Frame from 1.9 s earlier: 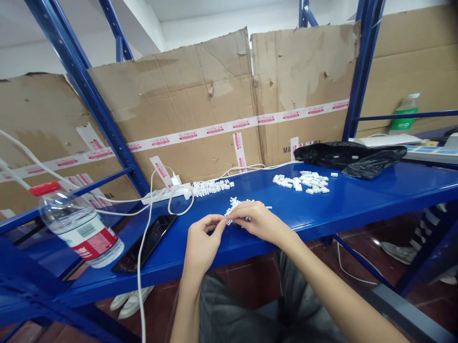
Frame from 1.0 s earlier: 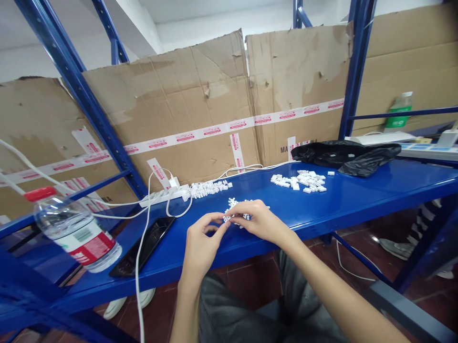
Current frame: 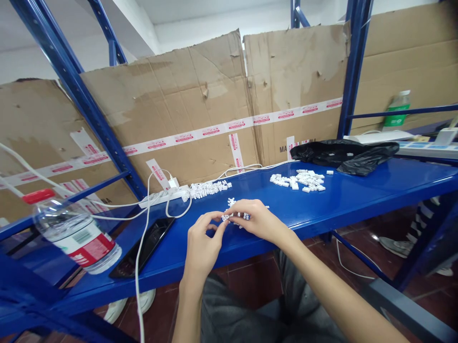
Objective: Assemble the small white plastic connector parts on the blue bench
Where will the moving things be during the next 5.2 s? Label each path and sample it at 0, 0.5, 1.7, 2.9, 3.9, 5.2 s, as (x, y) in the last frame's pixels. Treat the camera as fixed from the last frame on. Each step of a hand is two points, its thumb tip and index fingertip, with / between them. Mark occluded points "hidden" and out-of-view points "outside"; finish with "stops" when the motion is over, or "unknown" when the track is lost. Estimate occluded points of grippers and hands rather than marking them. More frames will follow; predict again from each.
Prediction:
left hand: (226, 219)/(226, 217) (223, 219)/(218, 219) (231, 225)/(231, 226) (230, 223)/(230, 220) stops
right hand: (231, 218)/(225, 218) (232, 223)/(237, 223) (234, 212)/(230, 217) (233, 219)/(229, 216) (233, 218)/(228, 217) (232, 218)/(232, 220)

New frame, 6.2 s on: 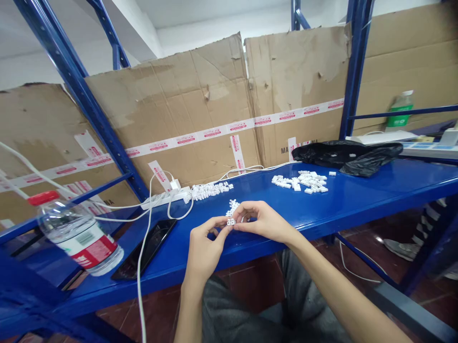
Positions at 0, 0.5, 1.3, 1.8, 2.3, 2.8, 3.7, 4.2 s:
left hand: (231, 224)/(232, 221) (231, 225)/(232, 221) (230, 222)/(232, 221) (230, 224)/(232, 217) (228, 222)/(230, 218) (228, 222)/(230, 225) (219, 218)/(220, 216) (217, 215)/(214, 213)
right hand: (234, 228)/(234, 223) (233, 227)/(233, 225) (245, 178)/(243, 180) (266, 179)/(269, 177) (248, 180)/(247, 181) (235, 187)/(234, 189) (220, 214)/(215, 208) (221, 213)/(214, 206)

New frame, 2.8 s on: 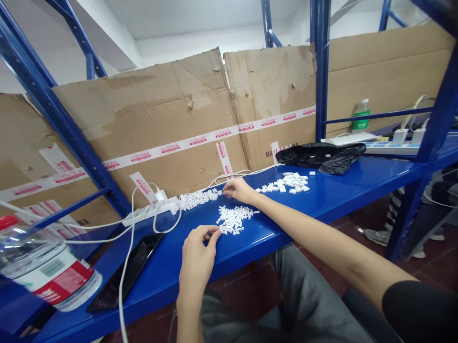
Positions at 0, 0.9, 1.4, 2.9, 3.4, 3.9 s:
white plastic connector housing: hidden (207, 221) (205, 218) (211, 227) stops
left hand: (218, 230)/(221, 233) (209, 227)/(210, 224) (207, 224)/(203, 222) (207, 229)/(203, 229) (209, 231)/(205, 230) (210, 231)/(206, 231)
right hand: (224, 194)/(223, 195) (210, 222)/(205, 217) (210, 221)/(203, 215) (213, 224)/(209, 224) stops

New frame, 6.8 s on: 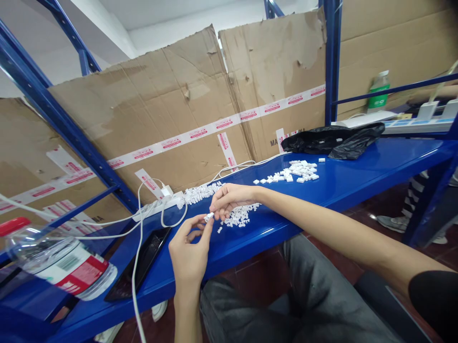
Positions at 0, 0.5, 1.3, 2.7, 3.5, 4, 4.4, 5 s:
white plastic connector housing: (210, 216) (200, 217) (201, 217) (209, 218) stops
left hand: (213, 220)/(207, 217) (205, 219)/(197, 219) (207, 218)/(199, 219) (214, 220)/(207, 219) stops
right hand: (213, 211)/(214, 214) (220, 234)/(215, 228) (219, 229)/(217, 226) (208, 211)/(207, 215) (211, 214)/(205, 212) (210, 215)/(206, 213) (211, 218)/(206, 213) (212, 219)/(206, 213)

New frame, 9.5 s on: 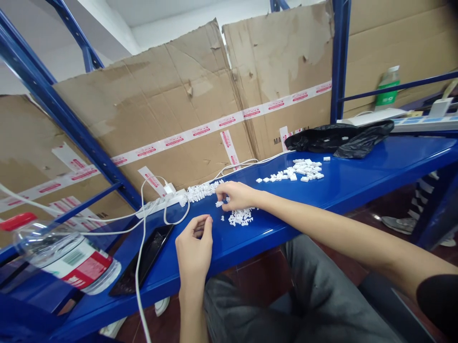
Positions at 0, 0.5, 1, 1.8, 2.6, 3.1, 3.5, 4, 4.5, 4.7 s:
white plastic connector housing: (240, 185) (240, 185) (240, 185) (240, 185) (240, 185) (231, 195) (221, 205) (207, 221) stops
tiny white plastic insert: hidden hidden hidden (222, 221) (215, 218) (211, 217) (205, 215) (200, 217) (204, 217) (204, 218)
left hand: (211, 218)/(211, 218) (212, 217)/(212, 220) (212, 218)/(213, 220) (220, 223)/(225, 217) (215, 222)/(217, 225) (213, 219)/(209, 218) (209, 218)/(204, 216) (202, 220)/(199, 218) (204, 221)/(203, 220) (205, 222)/(203, 220)
right hand: (225, 207)/(223, 203) (229, 194)/(224, 191) (224, 188)/(223, 192) (253, 180)/(251, 175) (248, 184)/(245, 181) (238, 186)/(239, 187) (210, 211)/(211, 206) (210, 230)/(201, 223) stops

